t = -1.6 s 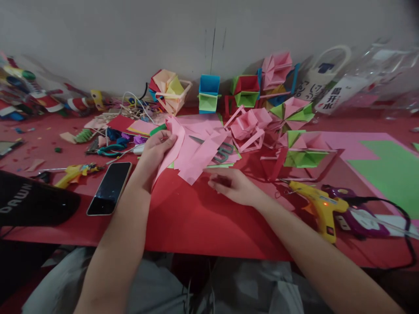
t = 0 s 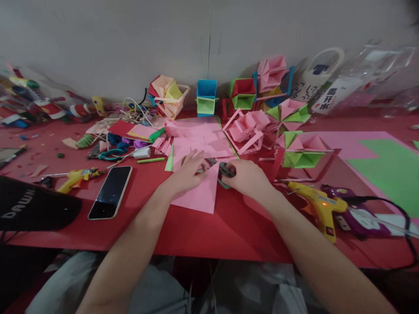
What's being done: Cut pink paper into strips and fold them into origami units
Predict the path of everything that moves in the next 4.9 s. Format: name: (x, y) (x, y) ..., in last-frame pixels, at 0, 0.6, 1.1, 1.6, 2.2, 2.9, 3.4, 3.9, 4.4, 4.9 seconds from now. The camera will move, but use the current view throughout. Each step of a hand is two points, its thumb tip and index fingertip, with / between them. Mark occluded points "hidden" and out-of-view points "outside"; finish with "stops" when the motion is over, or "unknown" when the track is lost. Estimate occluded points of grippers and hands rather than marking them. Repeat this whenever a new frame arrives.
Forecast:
pink paper sheet: (199, 189) (193, 174) (185, 158) (206, 157) (178, 135) stops
green-handled scissors: (219, 168) (237, 170) (231, 156) (250, 147) (220, 169) stops
left hand: (208, 173)/(206, 174) (196, 154)/(193, 156) (180, 140)/(181, 145) (205, 151)/(199, 161) (172, 134)/(164, 150) (170, 134)/(161, 150) (169, 134)/(160, 150) (170, 134)/(159, 151) (171, 135)/(163, 151) (172, 135)/(164, 150)
right hand: (226, 176)/(229, 177) (242, 181)/(241, 179) (215, 175)/(225, 168) (225, 163)/(236, 161) (212, 177)/(224, 180) (213, 176)/(223, 182) (214, 177)/(227, 184) stops

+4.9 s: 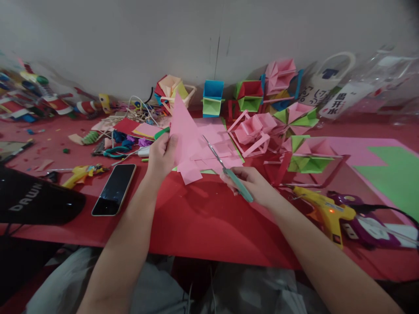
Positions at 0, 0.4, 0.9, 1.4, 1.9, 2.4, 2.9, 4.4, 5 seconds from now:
pink paper sheet: (185, 136) (185, 136) (185, 136) (183, 135) (177, 132) (191, 141) (197, 144) (194, 143) (204, 151)
left hand: (178, 135)/(170, 150) (177, 135)/(168, 150) (177, 135)/(169, 150) (176, 135)/(168, 150) (172, 133)/(163, 149) (184, 139)/(175, 153) (190, 141)/(180, 154) (186, 139)/(177, 154) (196, 146)/(185, 157)

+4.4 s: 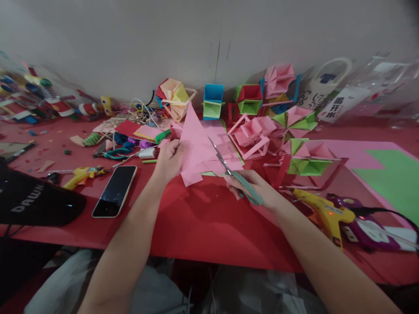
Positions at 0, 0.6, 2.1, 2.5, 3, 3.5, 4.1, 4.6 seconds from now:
pink paper sheet: (195, 145) (204, 153) (208, 154) (208, 154) (208, 154) (211, 156) (211, 156) (213, 159)
left hand: (187, 141)/(177, 156) (197, 148)/(186, 159) (205, 150)/(194, 162) (206, 150)/(196, 163) (206, 150)/(196, 162) (209, 153)/(196, 165) (209, 154)/(196, 166) (211, 156)/(196, 167)
right hand: (224, 177)/(233, 190) (223, 175)/(232, 187) (223, 176)/(232, 185) (223, 174)/(234, 185) (224, 175)/(235, 186) (224, 174)/(233, 184) stops

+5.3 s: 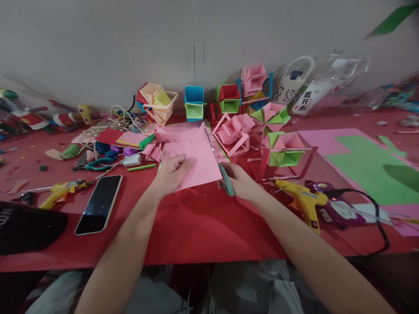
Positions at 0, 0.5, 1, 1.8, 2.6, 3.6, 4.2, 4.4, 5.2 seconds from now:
pink paper sheet: (198, 161) (198, 161) (198, 162) (199, 170) (182, 154) (166, 140) (205, 155) (210, 155) (200, 165)
green-handled scissors: (220, 167) (221, 166) (221, 167) (222, 162) (220, 162) (198, 214) stops
left hand: (196, 159)/(184, 171) (196, 159)/(183, 171) (197, 159)/(183, 171) (201, 165)/(184, 174) (178, 150)/(175, 159) (162, 143)/(160, 145) (200, 163)/(189, 146) (214, 181)/(196, 144) (200, 169)/(192, 155)
right hand: (213, 177)/(218, 178) (218, 178)/(220, 179) (214, 177)/(218, 178) (211, 173)/(213, 178) (212, 164)/(219, 177) (210, 222)/(201, 206) (220, 159)/(224, 171) (218, 160)/(228, 172) (213, 165)/(212, 167)

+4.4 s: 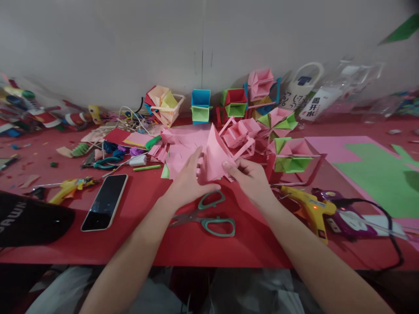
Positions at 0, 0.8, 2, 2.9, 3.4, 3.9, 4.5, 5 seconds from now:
pink paper sheet: (215, 159) (205, 168) (199, 169) (217, 179) (222, 182) (222, 182) (223, 192) (218, 193)
left hand: (218, 185)/(202, 147) (205, 172)/(198, 158) (195, 156)/(187, 149) (204, 161)/(200, 151) (209, 162)/(205, 157) (208, 162)/(206, 157) (211, 165)/(207, 160) (211, 169)/(208, 164)
right hand: (224, 164)/(234, 176) (218, 168)/(217, 170) (203, 207)/(203, 161) (217, 170)/(214, 167) (216, 172)/(216, 168) (216, 172)/(216, 168) (220, 169)/(216, 170) (221, 165)/(224, 171)

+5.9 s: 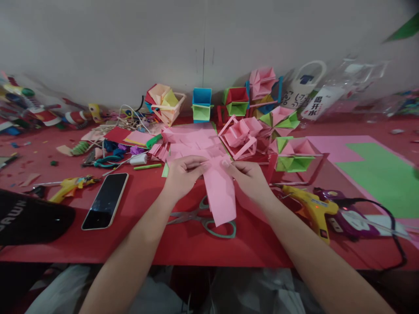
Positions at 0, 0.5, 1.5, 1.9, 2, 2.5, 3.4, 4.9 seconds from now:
pink paper sheet: (219, 189) (213, 181) (207, 168) (204, 163) (204, 163) (206, 162) (205, 177) (203, 181)
left hand: (212, 165)/(209, 161) (204, 159)/(201, 155) (191, 151)/(187, 147) (185, 149)/(181, 146) (186, 149)/(181, 146) (187, 157)/(183, 149) (195, 164)/(194, 166) (189, 165)/(189, 168)
right hand: (223, 162)/(237, 179) (220, 168)/(227, 179) (220, 167)/(235, 180) (221, 166)/(233, 178) (221, 165)/(234, 179) (229, 160)/(230, 167) (224, 164)/(228, 171) (218, 169)/(227, 178)

